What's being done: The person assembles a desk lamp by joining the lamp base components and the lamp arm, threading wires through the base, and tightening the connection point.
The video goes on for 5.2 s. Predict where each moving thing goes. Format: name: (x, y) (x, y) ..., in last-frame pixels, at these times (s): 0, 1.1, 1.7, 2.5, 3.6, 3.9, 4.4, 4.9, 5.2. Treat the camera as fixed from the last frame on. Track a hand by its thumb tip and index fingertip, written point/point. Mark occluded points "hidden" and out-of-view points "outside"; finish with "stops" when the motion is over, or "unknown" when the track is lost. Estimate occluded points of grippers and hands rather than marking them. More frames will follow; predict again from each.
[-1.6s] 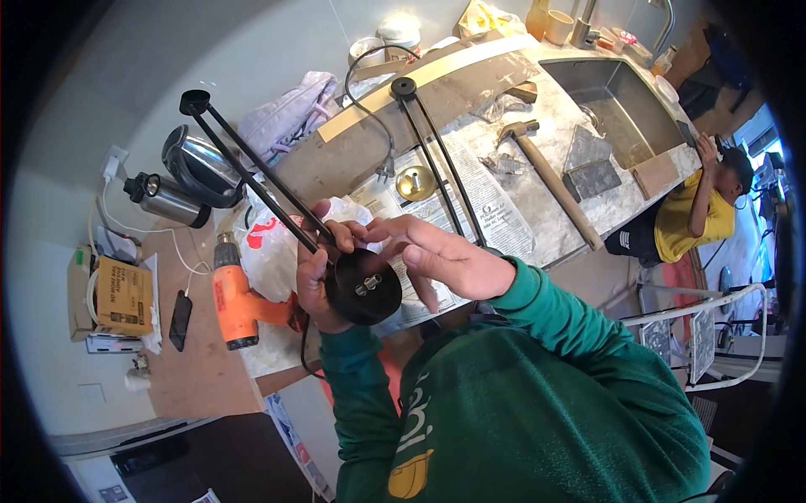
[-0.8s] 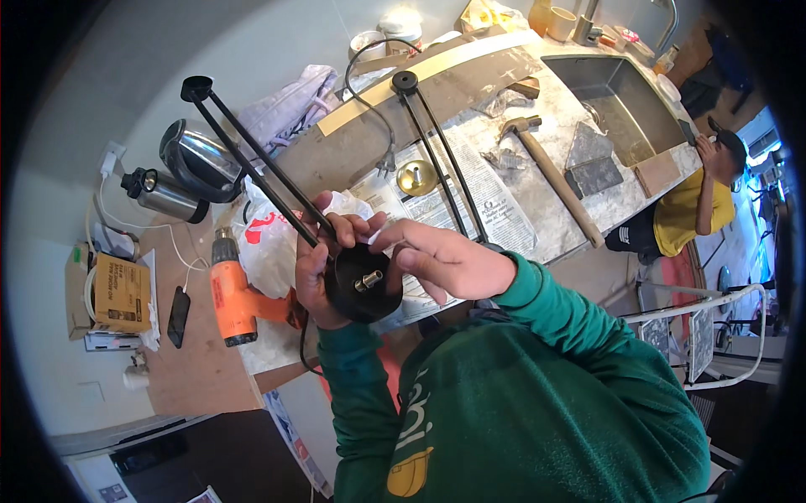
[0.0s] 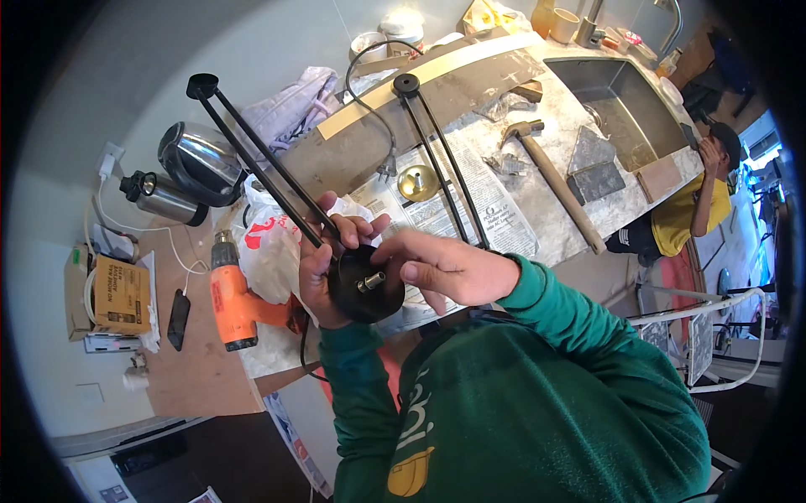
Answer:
black twin-rod lamp arm with brass hub and bolt: (280, 180) (279, 178) (277, 182) (282, 181) (300, 166) (295, 169) (305, 173) (333, 165) (361, 160)
black twin-rod lamp arm with round ends: (448, 175) (448, 175) (448, 175) (448, 175) (448, 175) (448, 175) (448, 175) (446, 161) (408, 159)
left hand: (324, 252)/(333, 196) (325, 250)/(336, 197) (326, 254)/(336, 201) (333, 260)/(340, 208) (374, 249)/(357, 204) (375, 257)/(353, 208) (367, 257)/(358, 207) (385, 253)/(381, 212) (414, 262)/(398, 216)
right hand: (405, 271)/(383, 266) (409, 257)/(382, 256) (408, 266)/(379, 258) (399, 278)/(374, 260) (400, 285)/(401, 281) (391, 288)/(388, 283) (450, 202)/(460, 168) (448, 199)/(452, 159) (415, 190)/(400, 157)

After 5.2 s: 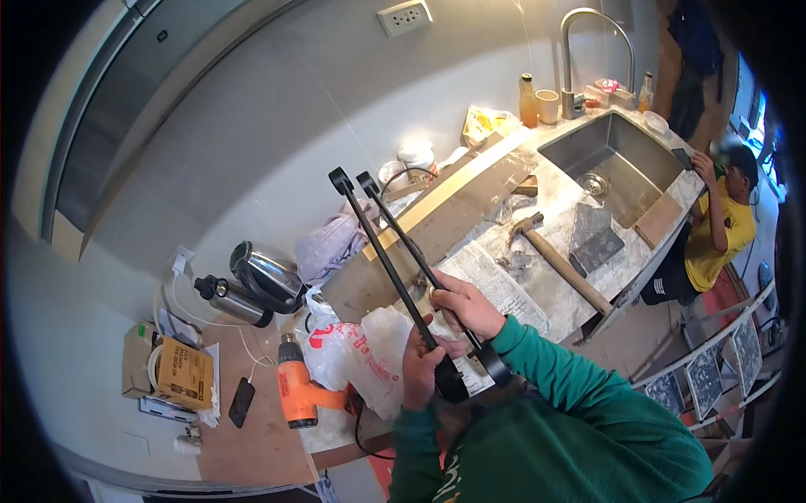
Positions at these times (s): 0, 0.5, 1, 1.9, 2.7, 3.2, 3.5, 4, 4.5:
black twin-rod lamp arm with brass hub and bolt: (395, 279) (387, 294) (403, 311) (429, 310) (427, 312) (437, 304) (448, 297) (468, 300) (461, 290)
black twin-rod lamp arm with round ends: (431, 274) (436, 260) (436, 314) (431, 309) (430, 314) (456, 307) (461, 299) (470, 303) (462, 296)
left hand: (442, 352)/(429, 319) (421, 366)/(427, 329) (390, 368)/(430, 343) (408, 368)/(450, 344) (406, 373)/(451, 347) (470, 370)/(469, 352) (484, 362)/(473, 350) (465, 355)/(467, 354) (449, 359)/(458, 357)
right hand: (438, 298)/(426, 273) (440, 288)/(433, 249) (474, 255)/(444, 265) (447, 273)/(425, 276) (441, 280)/(419, 278) (431, 255)/(446, 236) (433, 247)/(433, 232) (447, 251)/(451, 238) (443, 235)/(446, 226)

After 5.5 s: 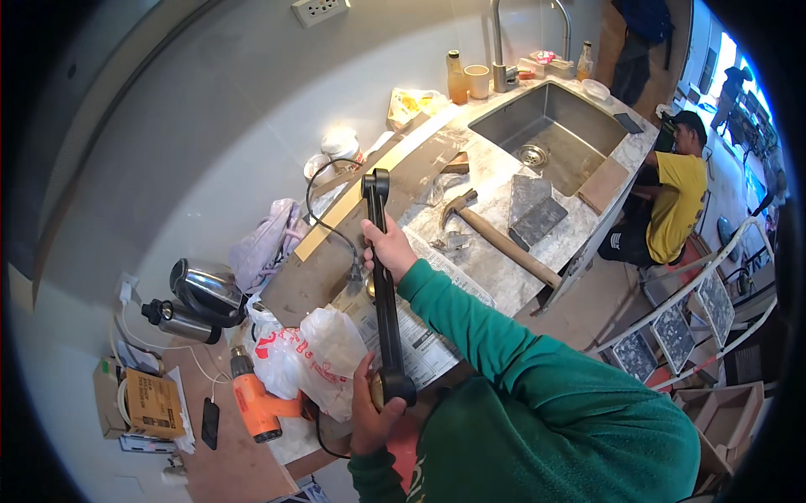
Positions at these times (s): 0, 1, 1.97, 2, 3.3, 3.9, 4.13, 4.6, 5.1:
black twin-rod lamp arm with brass hub and bolt: (383, 296) (321, 348) (353, 321) (352, 320) (356, 296) (356, 285) (348, 286) (332, 286) (339, 287)
black twin-rod lamp arm with round ends: (392, 296) (327, 343) (360, 318) (359, 318) (379, 298) (384, 287) (379, 290) (362, 284) (375, 270)
left hand: (402, 400)/(374, 359) (345, 369)/(338, 339) (372, 335)/(366, 321) (370, 326)/(364, 313) (354, 277)/(365, 293) (356, 267)/(359, 279) (339, 273)/(357, 273) (322, 280)/(345, 269) (325, 285)/(343, 271)
right hand: (363, 223)/(367, 224) (410, 242)/(410, 229) (358, 272)/(360, 265) (348, 275)/(349, 268) (364, 247)/(352, 248) (366, 238)/(357, 236) (353, 241)/(361, 224) (331, 240)/(349, 213) (359, 217)/(342, 224)

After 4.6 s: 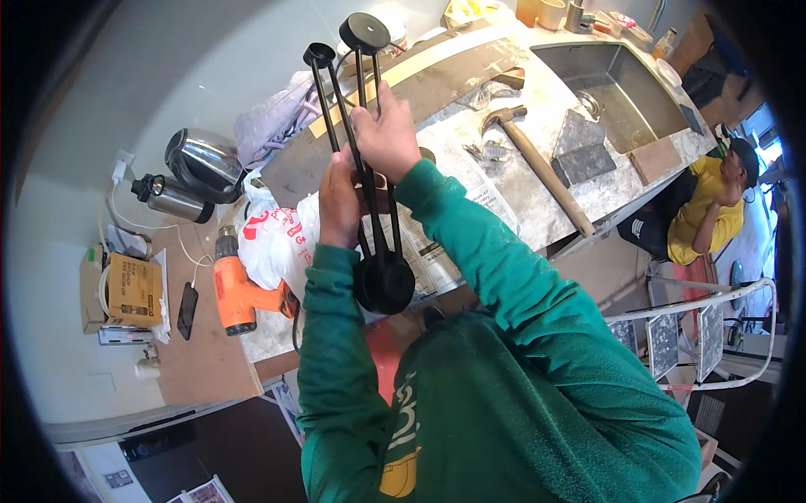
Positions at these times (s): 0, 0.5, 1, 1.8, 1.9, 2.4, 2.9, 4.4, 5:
black twin-rod lamp arm with brass hub and bolt: (348, 163) (355, 167) (362, 168) (371, 166) (368, 168) (377, 178) (380, 185) (388, 170) (417, 123)
black twin-rod lamp arm with round ends: (382, 170) (401, 157) (385, 163) (386, 165) (384, 167) (388, 175) (395, 185) (402, 177) (428, 134)
left hand: (337, 154)/(366, 149) (339, 161)/(363, 151) (350, 160)/(388, 175) (354, 163)/(384, 165) (356, 164)/(384, 167) (403, 188)/(381, 170) (399, 197)/(366, 161) (294, 224)/(350, 221) (287, 217)/(303, 184)
right hand: (358, 112)/(385, 90) (397, 93)/(375, 99) (376, 103)/(358, 110) (373, 120)/(364, 109) (372, 124)/(364, 114) (365, 111)/(363, 94) (369, 111)/(359, 110) (410, 80)/(403, 94) (485, 71)/(468, 78)

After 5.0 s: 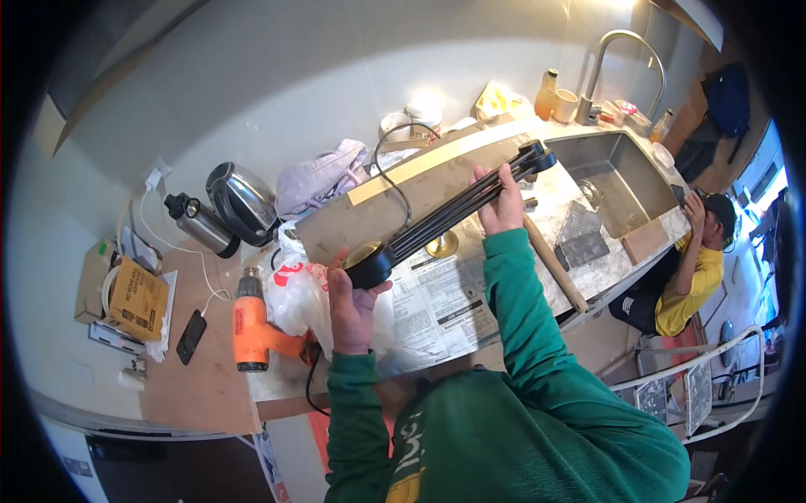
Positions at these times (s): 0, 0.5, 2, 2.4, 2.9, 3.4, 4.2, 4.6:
black twin-rod lamp arm with brass hub and bolt: (451, 209) (458, 206) (391, 238) (344, 240) (343, 247) (356, 244) (363, 248) (365, 248)
black twin-rod lamp arm with round ends: (458, 219) (463, 218) (399, 251) (354, 257) (343, 278) (358, 270) (364, 269) (369, 264)
round brass cap: (441, 243) (441, 243) (441, 243) (441, 243) (469, 217) (473, 223) stops
left hand: (334, 272)/(348, 246) (327, 257)/(341, 240) (364, 245)/(368, 232) (304, 258)/(318, 245) (290, 269)/(307, 252) (311, 261)/(319, 249) (322, 259)/(330, 254) (325, 256)/(335, 251)
right hand: (507, 166)/(492, 171) (502, 179)/(499, 179) (441, 224)/(426, 214) (463, 250)/(466, 228) (463, 227)/(469, 204) (480, 222)/(469, 209) (489, 239)/(476, 227) (469, 256)/(463, 219)

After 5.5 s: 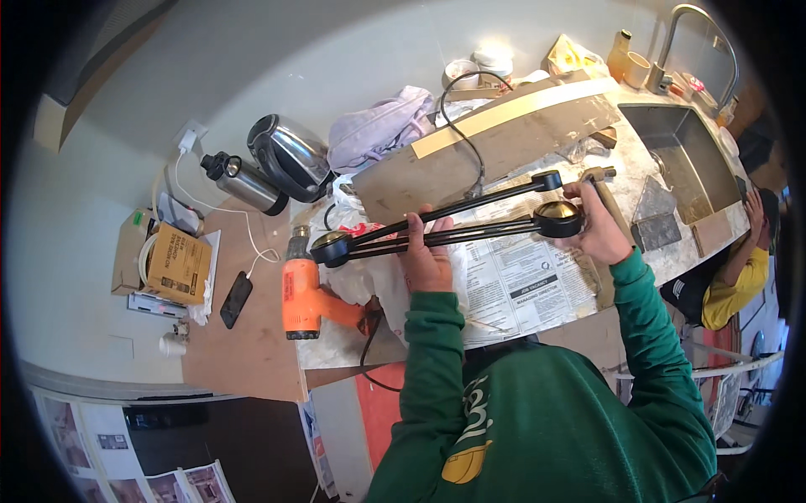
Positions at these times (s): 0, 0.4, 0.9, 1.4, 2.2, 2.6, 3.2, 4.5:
black twin-rod lamp arm with brass hub and bolt: (441, 213) (441, 218) (445, 218) (448, 202) (454, 192) (470, 193) (462, 199) (458, 198)
round brass cap: (557, 211) hidden hidden hidden hidden (543, 252) (550, 252) (531, 266)
left hand: (410, 217)/(409, 214) (420, 221)/(417, 217) (418, 221)/(428, 217) (413, 219)/(429, 223) (392, 224)/(416, 229) (396, 232)/(416, 230) (406, 229)/(426, 229) (454, 203)/(462, 180)
right hand: (557, 244)/(565, 189) (508, 217)/(492, 195) (488, 221)/(473, 206) (482, 213)/(472, 198) (473, 208)/(459, 187) (497, 208)/(481, 182) (493, 212)/(481, 188) (480, 213)/(467, 195)

